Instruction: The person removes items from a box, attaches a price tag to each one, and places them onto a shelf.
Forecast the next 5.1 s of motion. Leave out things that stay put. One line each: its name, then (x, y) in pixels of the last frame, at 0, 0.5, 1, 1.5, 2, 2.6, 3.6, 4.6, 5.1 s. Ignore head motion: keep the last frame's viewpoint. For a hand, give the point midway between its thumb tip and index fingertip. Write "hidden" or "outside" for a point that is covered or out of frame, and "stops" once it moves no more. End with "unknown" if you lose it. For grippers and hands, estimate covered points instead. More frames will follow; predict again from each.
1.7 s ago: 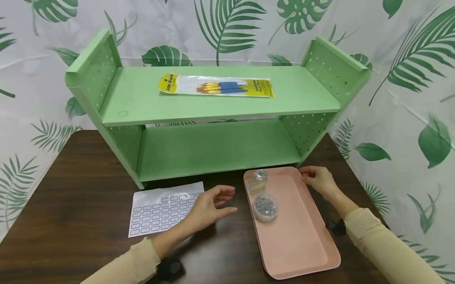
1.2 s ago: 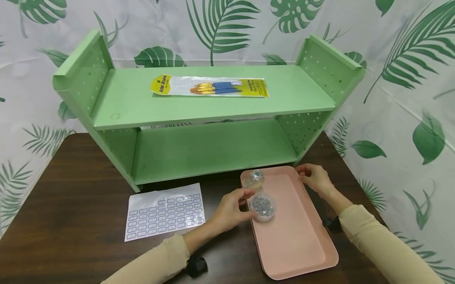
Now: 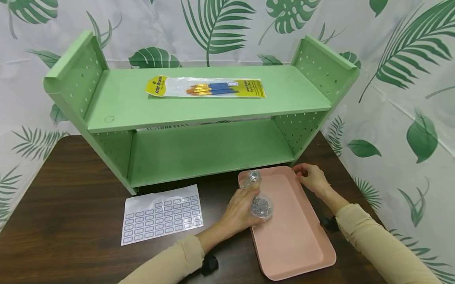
round clear plastic container of metal pins: (261, 207) (261, 207) (260, 206) (231, 208) (198, 230) (183, 240) stops
left hand: (264, 205) (264, 205) (263, 203) (232, 206) (200, 226) (185, 238) (184, 243) (184, 243) (152, 211)

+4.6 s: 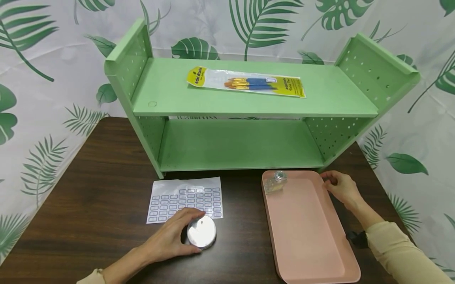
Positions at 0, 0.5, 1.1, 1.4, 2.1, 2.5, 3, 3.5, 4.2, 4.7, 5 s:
left hand: (206, 232) (178, 198) (157, 186) (158, 189) (159, 190) (158, 191) (158, 191) (160, 192) (159, 192) stops
right hand: (325, 180) (325, 180) (325, 180) (325, 180) (333, 172) (287, 161) (230, 180) (226, 185) stops

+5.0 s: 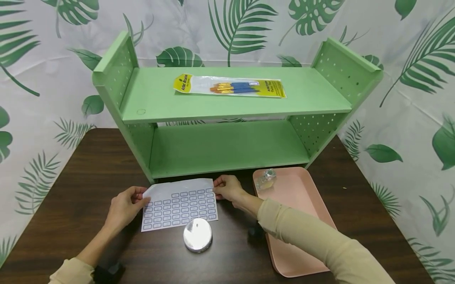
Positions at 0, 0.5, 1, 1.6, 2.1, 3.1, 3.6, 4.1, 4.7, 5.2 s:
white sheet of blue-bordered price labels: (180, 204) (183, 202) (186, 198) (188, 197) (188, 195) (199, 197) stops
small blue-bordered price sticker: (176, 195) (178, 192) (182, 190) (184, 187) (183, 186) (196, 187) (197, 188) (197, 187) (198, 187) (199, 184)
left hand: (150, 195) (154, 193) (156, 191) (157, 189) (157, 187) (170, 182) (173, 181) stops
right hand: (215, 188) (220, 186) (223, 182) (225, 180) (228, 169) (194, 186) (196, 186) stops

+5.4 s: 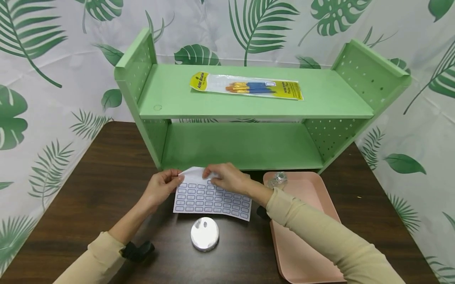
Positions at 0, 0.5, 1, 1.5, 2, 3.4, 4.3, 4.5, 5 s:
white sheet of blue-bordered price labels: (213, 194) (215, 195) (215, 195) (214, 193) (214, 194) (213, 199) (212, 201) (212, 199) (202, 197)
left hand: (186, 176) (188, 175) (188, 175) (187, 174) (188, 175) (189, 176) (187, 177) (185, 179) (174, 181)
right hand: (210, 180) (210, 181) (213, 182) (211, 180) (211, 180) (209, 184) (210, 184) (210, 182) (218, 173)

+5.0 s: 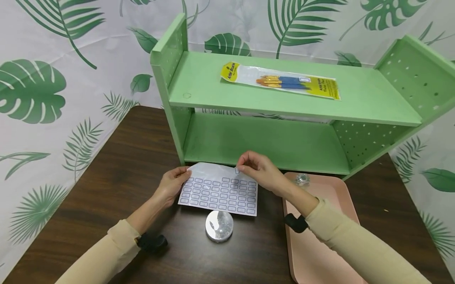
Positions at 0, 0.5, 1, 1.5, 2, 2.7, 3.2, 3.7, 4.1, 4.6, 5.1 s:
small blue-bordered price sticker: (237, 170) (251, 191) (251, 197) (243, 205) (242, 208) (225, 232) (219, 239) (219, 240) (219, 241) (219, 240) hidden
left hand: (194, 171) (190, 172) (190, 175) (240, 203) (239, 208) (223, 229) (215, 241) (215, 242) (215, 242) (214, 241) (210, 235)
right hand: (240, 168) (251, 187) (251, 193) (247, 203) (247, 202) (234, 233) (228, 241) (227, 240) (228, 240) (228, 239) (226, 222)

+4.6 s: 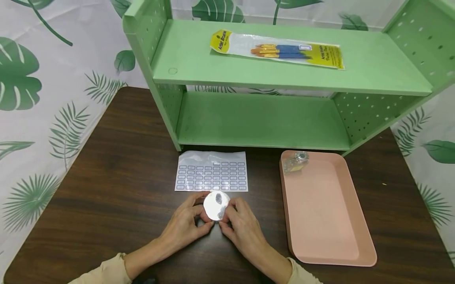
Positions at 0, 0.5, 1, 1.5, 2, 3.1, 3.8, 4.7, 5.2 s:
round clear plastic container of metal pins: (217, 207) (217, 207) (217, 206) (217, 207) (217, 208) (223, 181) (224, 134) (234, 130) (235, 129)
left hand: (211, 225) (207, 220) (188, 169) (168, 120) (173, 115) stops
right hand: (226, 222) (223, 206) (222, 205) (222, 206) (222, 206) (230, 180) (229, 133) (240, 127) (241, 126)

